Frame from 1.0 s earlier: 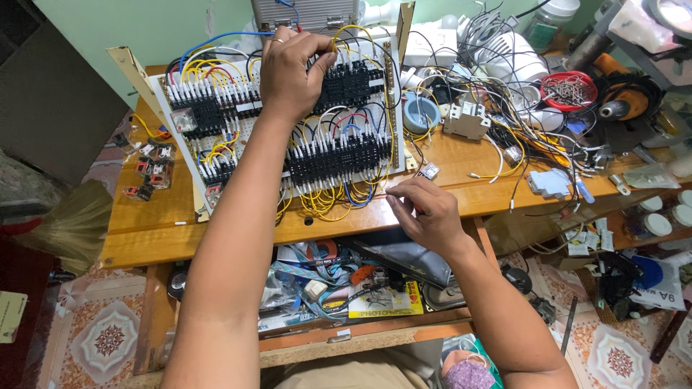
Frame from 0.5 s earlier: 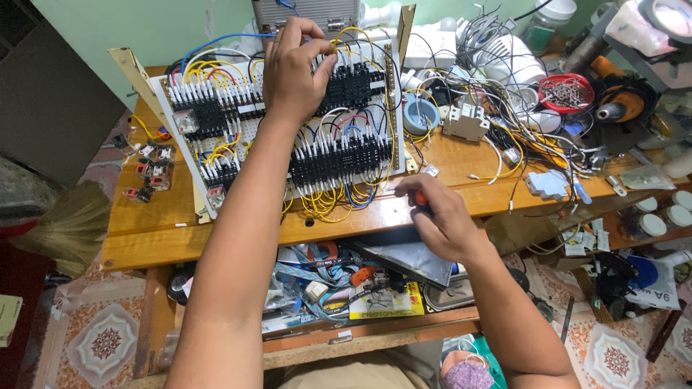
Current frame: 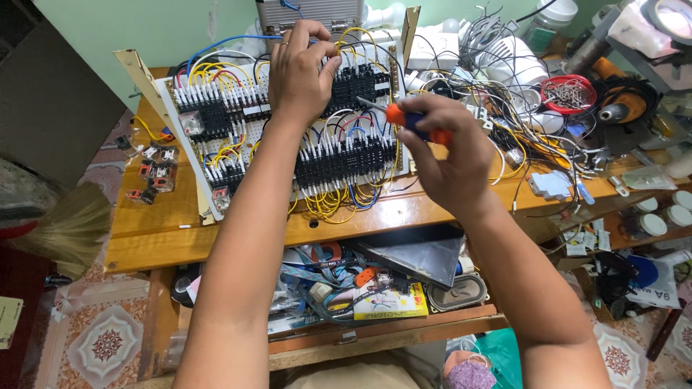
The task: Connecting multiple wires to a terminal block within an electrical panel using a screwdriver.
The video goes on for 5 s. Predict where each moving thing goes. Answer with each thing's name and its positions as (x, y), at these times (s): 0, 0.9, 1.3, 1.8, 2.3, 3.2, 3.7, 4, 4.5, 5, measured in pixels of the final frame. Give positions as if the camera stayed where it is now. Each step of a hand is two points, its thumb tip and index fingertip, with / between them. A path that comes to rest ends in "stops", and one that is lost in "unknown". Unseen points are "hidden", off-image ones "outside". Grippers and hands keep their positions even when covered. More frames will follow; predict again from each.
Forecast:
orange and blue screwdriver: (404, 118) (370, 100) (367, 90) (354, 89) (346, 88) (477, 124) (460, 168) (455, 172) stops
left hand: (337, 60)/(333, 59) (338, 61)/(333, 59) (337, 60)/(332, 59) (336, 60)/(332, 59) (335, 60)/(331, 59) (344, 49)/(336, 40) (375, 49)/(367, 40) (365, 39)/(359, 33) (368, 47)/(364, 31) (369, 46)/(361, 37)
right hand: (402, 133)/(424, 125) (365, 109)/(375, 105) (348, 97)/(372, 84) (367, 99)/(353, 71) (358, 91)/(349, 75) (492, 109)/(493, 116) (478, 160)/(477, 166) (471, 164)/(470, 169) (463, 167)/(465, 170) (462, 167)/(464, 170)

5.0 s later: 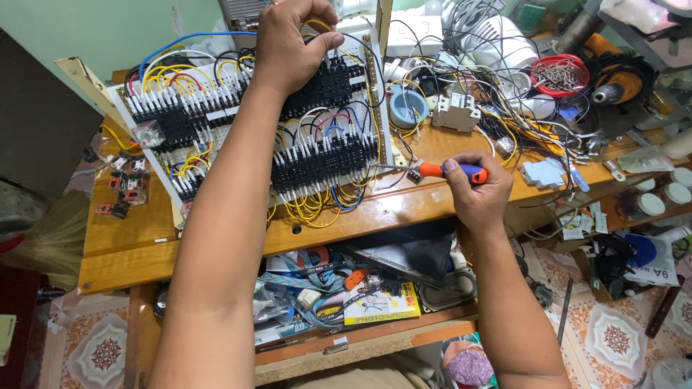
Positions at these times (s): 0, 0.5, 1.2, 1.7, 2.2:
yellow jumper wire: (317, 23) (316, 22) (325, 22) (316, 38) hidden

